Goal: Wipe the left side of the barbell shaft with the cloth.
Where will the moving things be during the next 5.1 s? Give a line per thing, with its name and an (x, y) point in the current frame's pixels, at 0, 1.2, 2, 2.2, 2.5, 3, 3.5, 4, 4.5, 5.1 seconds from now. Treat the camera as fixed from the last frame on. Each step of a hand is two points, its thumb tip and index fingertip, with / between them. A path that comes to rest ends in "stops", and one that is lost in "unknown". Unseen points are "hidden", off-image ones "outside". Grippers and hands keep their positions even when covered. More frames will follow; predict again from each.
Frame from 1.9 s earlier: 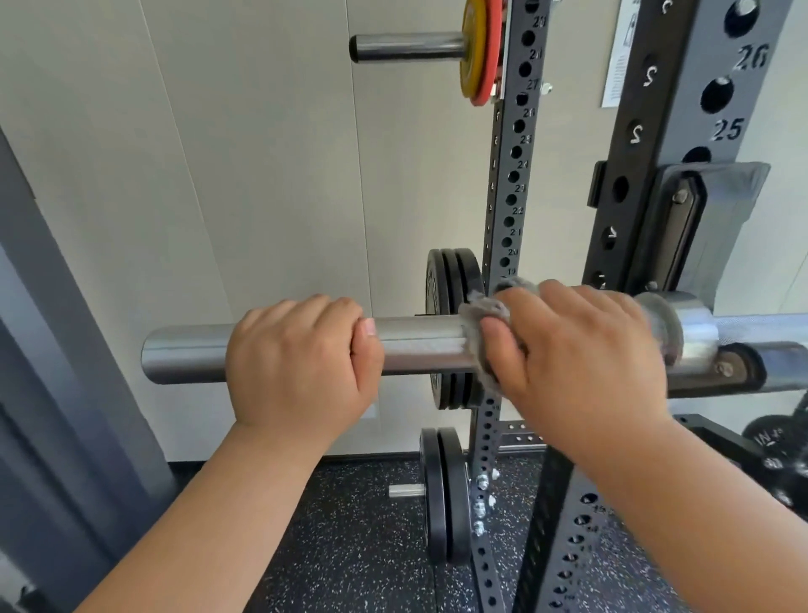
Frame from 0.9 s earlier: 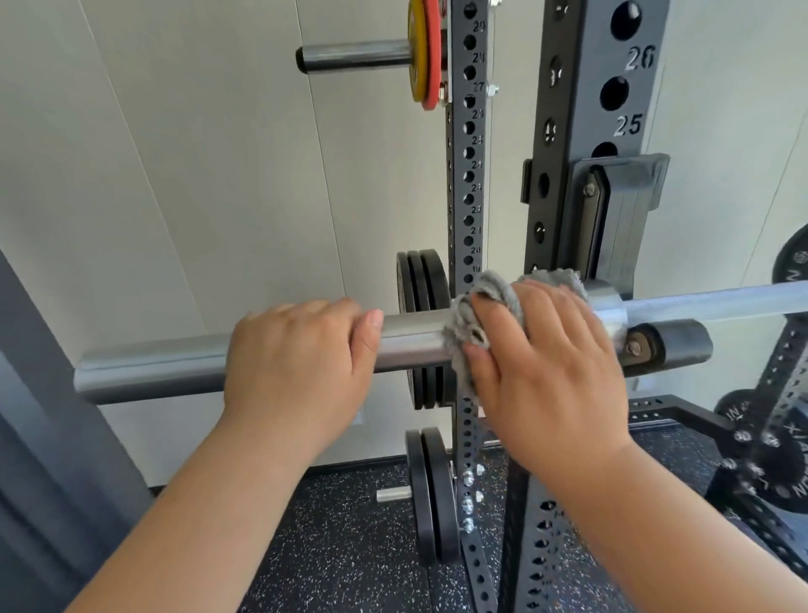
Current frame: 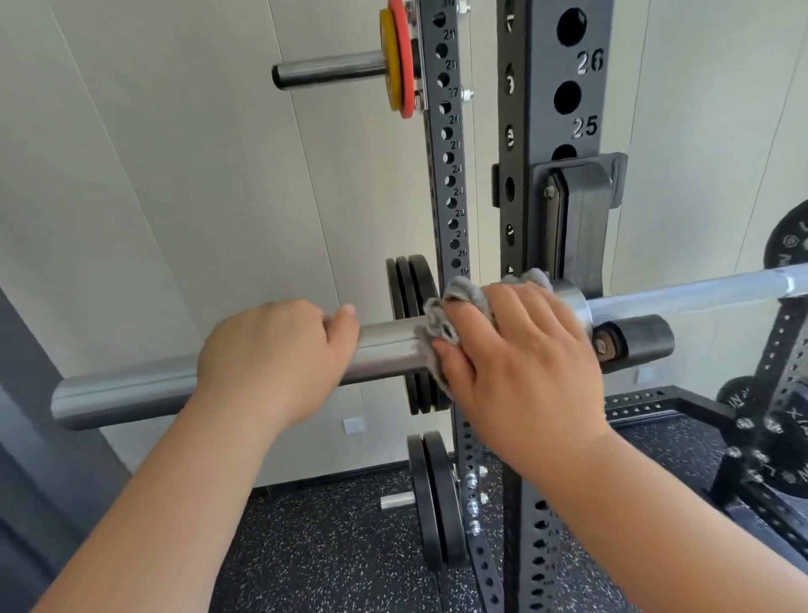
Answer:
gray cloth: (460, 308) (439, 314) (508, 296) (458, 304) (392, 308) (413, 325) (407, 317) (411, 290) (410, 289) (404, 290)
steel barbell: (391, 349) (393, 351) (448, 340) (406, 347) (359, 355) (380, 353) (368, 353) stops
left hand: (347, 299)/(312, 359) (375, 307)/(364, 344) (420, 379)/(406, 341) (388, 387)/(369, 344) (336, 393)/(308, 357) (322, 380)/(304, 353) (338, 382)/(307, 358) (346, 377)/(311, 359) (347, 384)/(307, 363) (371, 374)/(325, 351)
right hand: (450, 323)/(468, 312) (431, 349)/(441, 315) (503, 307)/(518, 299) (456, 318)/(466, 307) (384, 314)/(406, 326) (405, 274)/(434, 318) (404, 285)/(424, 314) (402, 281)/(417, 305) (410, 292)/(413, 310) (409, 280)/(412, 302)

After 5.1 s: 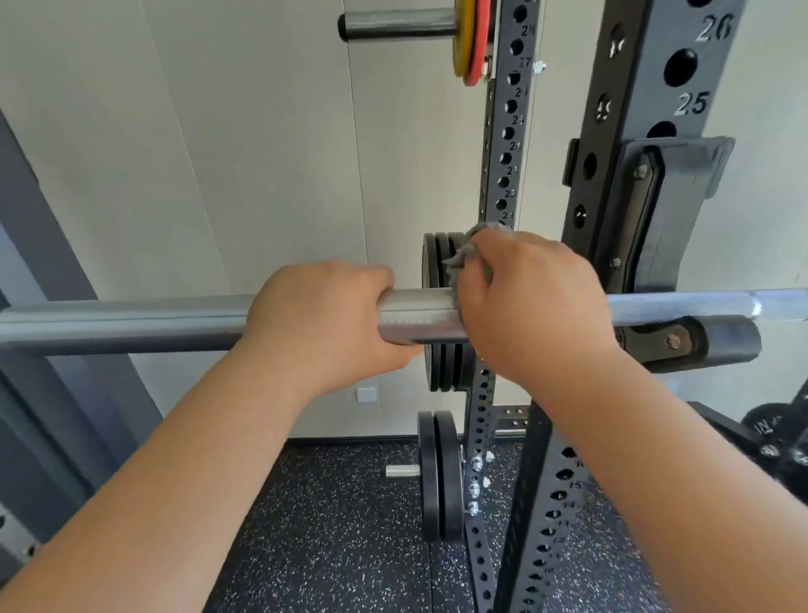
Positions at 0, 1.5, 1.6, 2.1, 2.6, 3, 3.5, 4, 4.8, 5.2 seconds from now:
gray cloth: (467, 255) (474, 264) (473, 268) (483, 261) (473, 265) (546, 265) (541, 270) (554, 283) (519, 291) (508, 288)
steel barbell: (414, 316) (432, 316) (440, 313) (427, 306) (442, 314) (455, 314) (478, 314) (491, 314) (466, 314) (460, 318)
left hand: (420, 337)/(376, 308) (461, 333)/(414, 308) (476, 347)/(416, 305) (447, 296)/(377, 308) (422, 299)/(389, 315) (430, 273)/(375, 313) (457, 284)/(432, 308) (488, 252)/(436, 313) (450, 251)/(427, 293) (445, 260)/(422, 296)
right hand: (474, 245)/(473, 269) (477, 271)/(474, 283) (484, 225)/(483, 265) (479, 290)/(475, 267) (487, 239)/(489, 280) (550, 281)/(544, 302) (560, 316)/(548, 297) (570, 342)/(552, 294) (527, 327)/(516, 282) (515, 328)/(514, 282)

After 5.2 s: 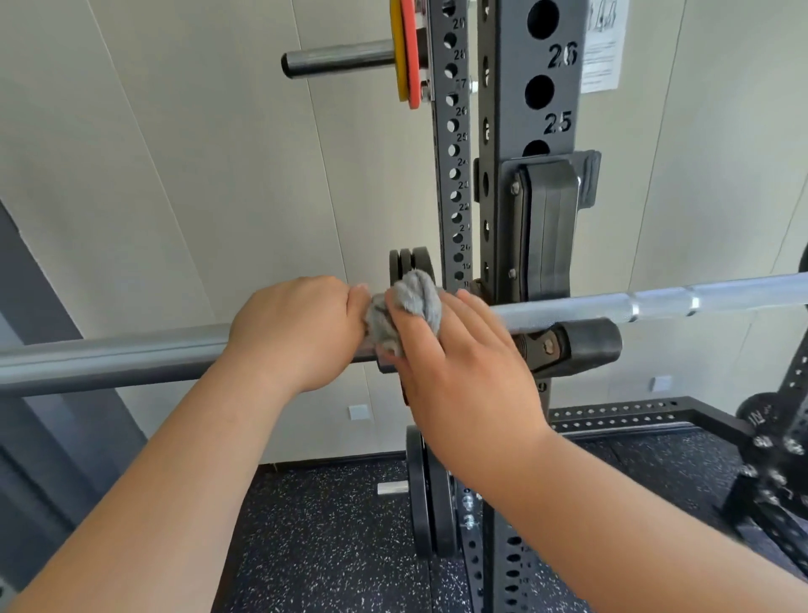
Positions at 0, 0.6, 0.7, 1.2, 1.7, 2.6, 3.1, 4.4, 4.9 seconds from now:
gray cloth: (407, 307) (404, 293) (393, 284) (373, 293) (417, 309) (418, 342) (403, 321) (422, 317) (428, 306)
steel barbell: (371, 337) (372, 338) (368, 334) (354, 339) (363, 335) (369, 345) (365, 343) (376, 330) (370, 329)
left hand: (348, 285)/(337, 320) (356, 316)/(354, 317) (347, 302)/(350, 313) (340, 300)/(308, 336) (321, 325)/(302, 337) (366, 286)/(386, 301) (369, 282)/(387, 300) (400, 342)/(385, 319) (392, 321)/(382, 311)
right hand: (416, 345)/(413, 301) (400, 317)/(409, 294) (383, 297)/(409, 300) (365, 288)/(394, 301) (391, 335)/(440, 314) (446, 332)/(440, 313) (436, 354)/(436, 338) (460, 361)/(457, 344) (417, 326)/(449, 323)

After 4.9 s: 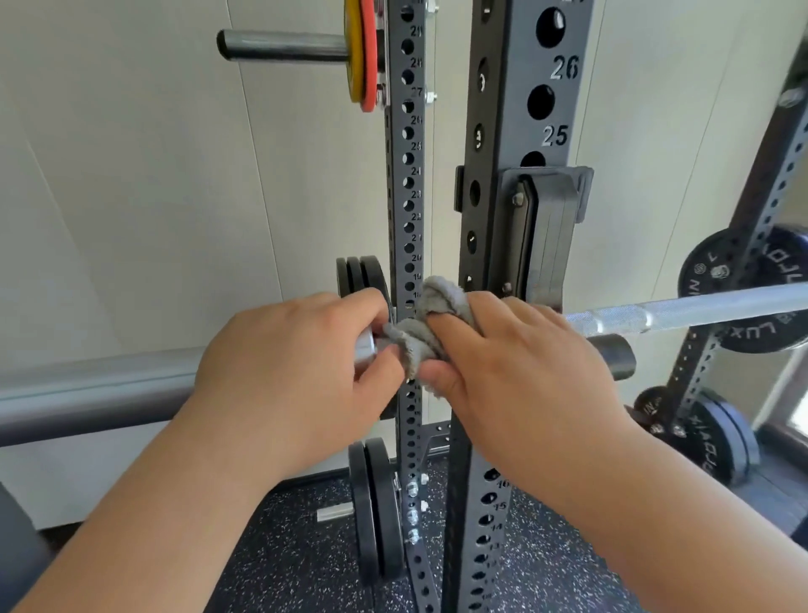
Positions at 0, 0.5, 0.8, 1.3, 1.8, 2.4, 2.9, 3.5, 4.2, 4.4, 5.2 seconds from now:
gray cloth: (429, 322) (447, 322) (453, 331) (450, 332) (429, 349) (405, 348) (402, 344) (443, 329) (418, 327) (435, 327) (465, 336)
steel barbell: (369, 351) (382, 356) (381, 353) (379, 353) (379, 354) (367, 354) (371, 354) (381, 352) (364, 341) (371, 363) (385, 356)
left hand: (402, 342)/(377, 328) (398, 374)/(375, 324) (404, 373)/(371, 323) (401, 362)/(367, 329) (402, 364)/(369, 329) (409, 365)/(371, 323) (404, 372)/(381, 315) (406, 374)/(359, 333) (431, 367)/(352, 330) (397, 289)/(339, 341) (389, 288)/(349, 335)
right hand: (423, 346)/(447, 340) (466, 338)/(469, 344) (452, 330)/(437, 323) (437, 316)/(425, 330) (424, 322)/(418, 338) (418, 365)/(421, 345) (415, 334)/(410, 334) (513, 348)/(477, 347) (411, 355)/(395, 332) (435, 354)/(423, 333) (473, 374)/(465, 336)

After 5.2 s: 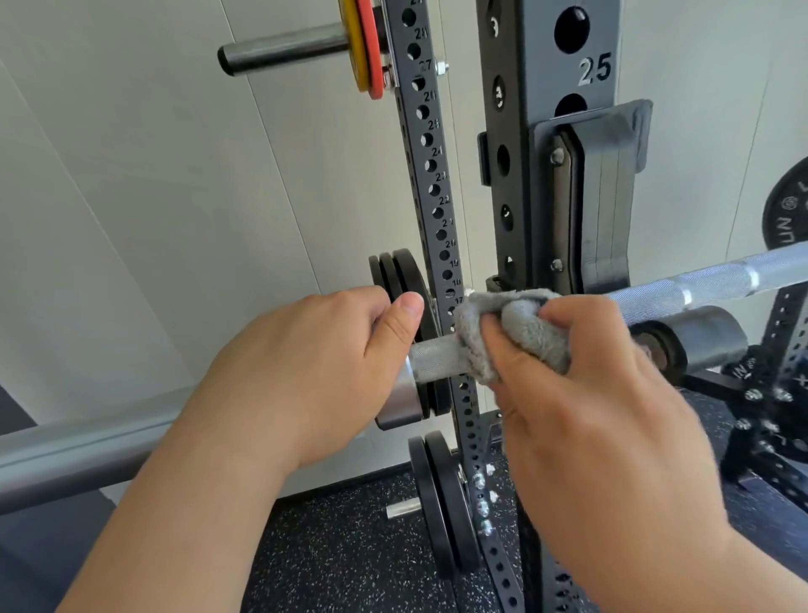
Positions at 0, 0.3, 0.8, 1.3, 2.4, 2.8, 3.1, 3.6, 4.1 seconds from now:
gray cloth: (513, 329) (507, 362) (497, 389) (425, 443) (508, 381) (463, 399) (505, 395) (447, 406) (463, 401)
steel barbell: (420, 367) (424, 364) (431, 361) (475, 349) (446, 352) (427, 358) (436, 357) (413, 358) (409, 356)
left hand: (413, 287)/(377, 346) (408, 298)/(366, 352) (410, 304)/(371, 348) (402, 302)/(367, 339) (393, 343)/(375, 363) (397, 350)/(374, 357) (397, 353)/(372, 362) (395, 359)/(370, 342) (402, 359)/(374, 338)
right hand: (528, 373)/(512, 329) (502, 389)/(492, 346) (489, 407)/(486, 338) (428, 426)/(413, 348) (506, 383)/(510, 314) (465, 387)/(434, 332) (504, 374)/(470, 312) (454, 409)/(426, 331) (463, 398)/(425, 331)

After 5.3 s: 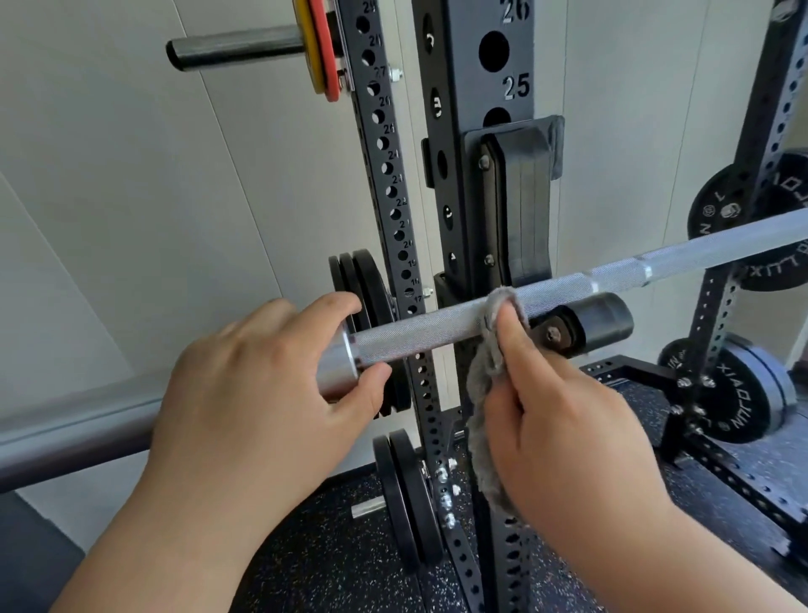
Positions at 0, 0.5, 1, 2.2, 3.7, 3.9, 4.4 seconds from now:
gray cloth: (485, 386) (435, 402) (430, 400) (453, 378) (425, 384) (430, 383) (394, 390)
steel barbell: (391, 340) (404, 331) (408, 331) (395, 337) (377, 339) (375, 342) (363, 352)
left hand: (382, 365)/(354, 316) (421, 331)/(374, 358) (403, 343)/(383, 338) (403, 336)/(376, 352) (398, 359)/(380, 321) (391, 378)/(370, 337) (396, 398)/(386, 313)
right hand: (492, 373)/(492, 294) (448, 384)/(433, 305) (445, 372)/(422, 296) (467, 354)/(453, 285) (432, 368)/(405, 304) (444, 356)/(402, 293) (393, 367)/(366, 296)

